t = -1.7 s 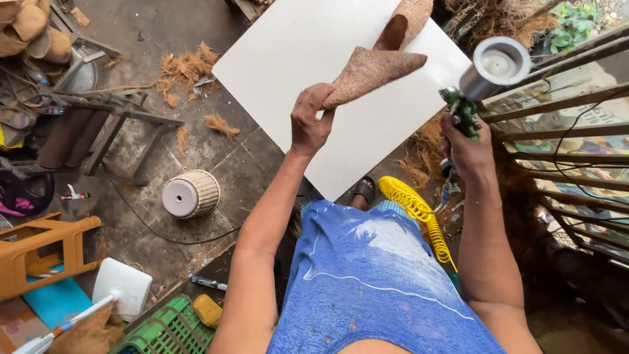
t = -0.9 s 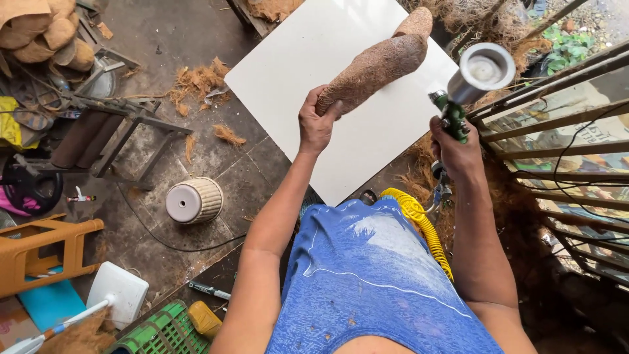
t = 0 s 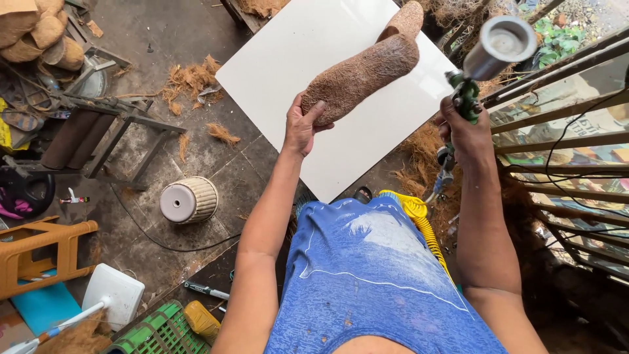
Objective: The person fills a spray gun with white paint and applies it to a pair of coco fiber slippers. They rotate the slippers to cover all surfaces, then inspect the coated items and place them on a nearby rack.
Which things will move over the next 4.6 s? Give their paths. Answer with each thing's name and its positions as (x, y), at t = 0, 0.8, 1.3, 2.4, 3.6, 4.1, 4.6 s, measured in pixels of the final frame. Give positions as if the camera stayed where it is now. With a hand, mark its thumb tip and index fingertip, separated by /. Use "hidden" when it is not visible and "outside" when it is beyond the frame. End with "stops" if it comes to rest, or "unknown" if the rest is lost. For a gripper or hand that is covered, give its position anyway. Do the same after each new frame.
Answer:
coco fiber slipper: (360, 79) (412, 101) (396, 100) (376, 101) (342, 63) (381, 109) (396, 111)
green spray gun with metal cup: (478, 77) (491, 85) (478, 100) (429, 110) (433, 95) (438, 88) (455, 90)
left hand: (324, 101)/(316, 90) (404, 136)/(395, 86) (393, 119)/(382, 90) (388, 107)/(367, 92) (337, 67)/(364, 49) (392, 114)/(379, 95) (374, 139)/(376, 120)
right hand: (447, 97)/(450, 109) (434, 101)/(453, 92) (442, 117)/(445, 117) (407, 128)/(416, 138) (410, 118)/(418, 128) (399, 107)/(413, 107) (413, 105)/(424, 105)

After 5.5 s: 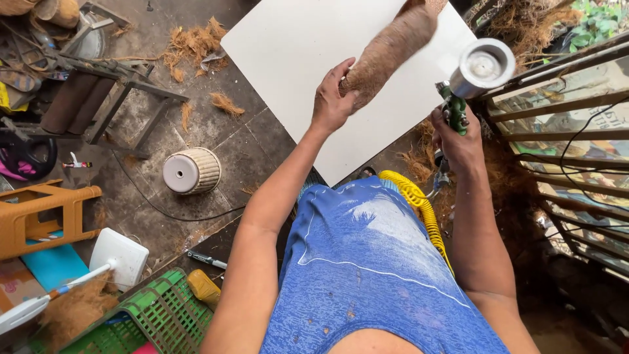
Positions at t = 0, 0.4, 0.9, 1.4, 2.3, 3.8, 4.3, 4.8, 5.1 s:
coco fiber slipper: (387, 55) (391, 88) (387, 95) (375, 98) (314, 65) (337, 80) (340, 77) (330, 62) (326, 57)
green spray gun with metal cup: (464, 90) (513, 83) (495, 91) (482, 114) (381, 107) (369, 104) (390, 116) (396, 119) (396, 118)
left hand: (353, 94)/(353, 60) (377, 113)/(381, 105) (357, 118)/(331, 84) (341, 94)/(327, 71) (296, 72)/(282, 52) (311, 67)/(306, 56) (305, 61)/(301, 49) (303, 54)/(292, 26) (299, 52)/(286, 24)
right hand: (433, 112)/(438, 116) (475, 95)/(472, 97) (436, 115)/(455, 100) (436, 121)/(452, 113) (357, 129)/(368, 142) (353, 136)/(364, 139) (373, 146)/(380, 150) (376, 145)/(380, 154) (371, 142)/(376, 141)

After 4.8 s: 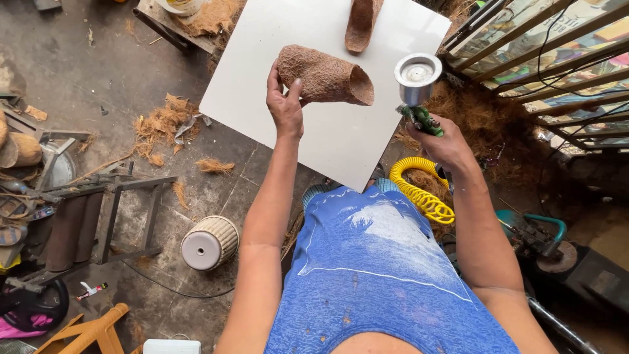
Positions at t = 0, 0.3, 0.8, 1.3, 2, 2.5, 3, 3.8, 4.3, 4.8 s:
coco fiber slipper: (324, 77) (321, 74) (328, 78) (417, 74) (517, 69) (491, 62) (445, 76) (303, 173) (312, 178) (258, 189)
coco fiber slipper: (362, 24) (362, 24) (362, 24) (362, 24) (362, 24) (362, 24) (362, 24) (362, 24) (362, 24) (367, 0)
green spray gun with metal cup: (417, 96) (418, 96) (538, 73) outside outside hidden hidden hidden hidden hidden
left hand: (298, 80)/(276, 61) (295, 79)/(272, 61) (301, 84)/(278, 69) (388, 76)/(367, 50) (492, 76)/(464, 53) (460, 78)/(430, 67) (413, 105)/(384, 100) (308, 221)/(260, 217) (322, 221)/(286, 201) (287, 213)/(271, 203)
right hand: (408, 128)/(414, 134) (405, 127)/(406, 125) (489, 91)/(488, 92) outside outside unknown

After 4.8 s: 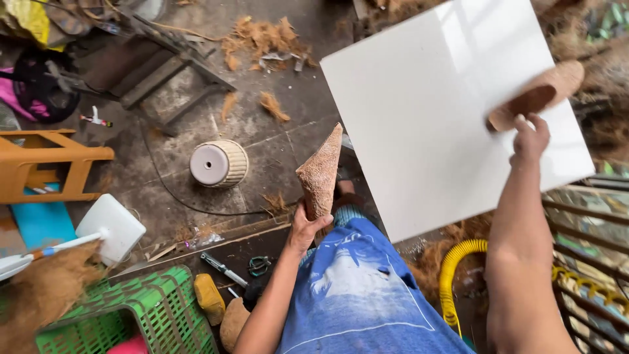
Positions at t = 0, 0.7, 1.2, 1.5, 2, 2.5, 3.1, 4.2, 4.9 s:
coco fiber slipper: (320, 175) (302, 92) (154, 45) (57, 33) outside outside outside outside outside
coco fiber slipper: (536, 95) (411, 68) (237, 58) (131, 52) outside outside outside outside outside
left hand: (330, 217)/(318, 194) (304, 141)/(288, 113) (159, 115)/(152, 77) (77, 111)/(72, 75) outside outside outside outside outside
right hand: (518, 116)/(528, 113) (416, 85)/(415, 86) (208, 38)/(212, 46) (122, 32)/(138, 42) outside outside outside outside outside

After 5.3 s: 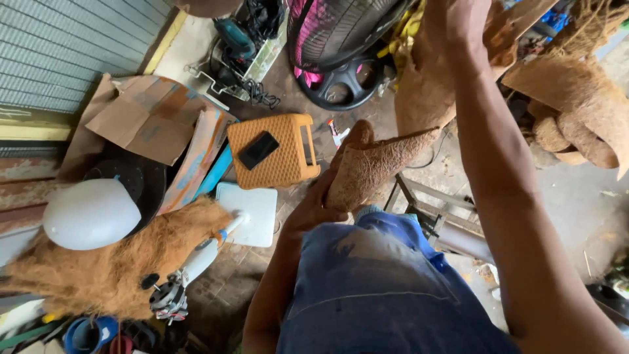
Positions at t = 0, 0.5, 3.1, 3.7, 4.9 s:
coco fiber slipper: (374, 167) (370, 166) (446, 212) (512, 292) outside
coco fiber slipper: (356, 138) (351, 135) (461, 192) (487, 307) outside
coco fiber bag with handles: (437, 79) (470, 92) (545, 347) outside outside
left hand: (355, 223)/(345, 158) (343, 218)/(343, 160) (399, 235)/(419, 208) (477, 300)/(487, 277) outside/(559, 346)
right hand: outside/(432, 16) (511, 18)/(509, 31) outside outside outside

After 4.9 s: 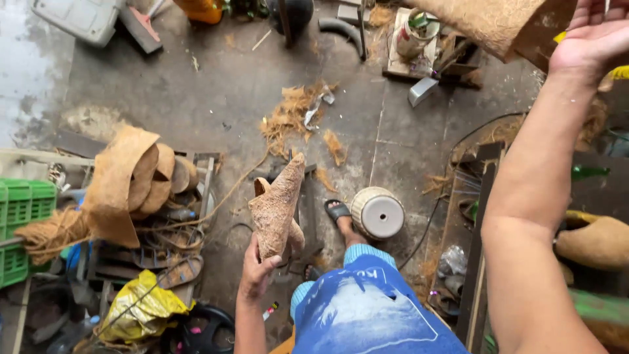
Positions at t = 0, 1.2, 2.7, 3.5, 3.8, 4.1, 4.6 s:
coco fiber slipper: (277, 206) (243, 164) outside outside outside outside outside
coco fiber slipper: (293, 234) (212, 154) outside outside outside outside outside
left hand: (278, 256)/(272, 226) (270, 228)/(243, 191) outside outside outside outside outside
right hand: outside (289, 187)/(272, 162) outside outside outside outside outside

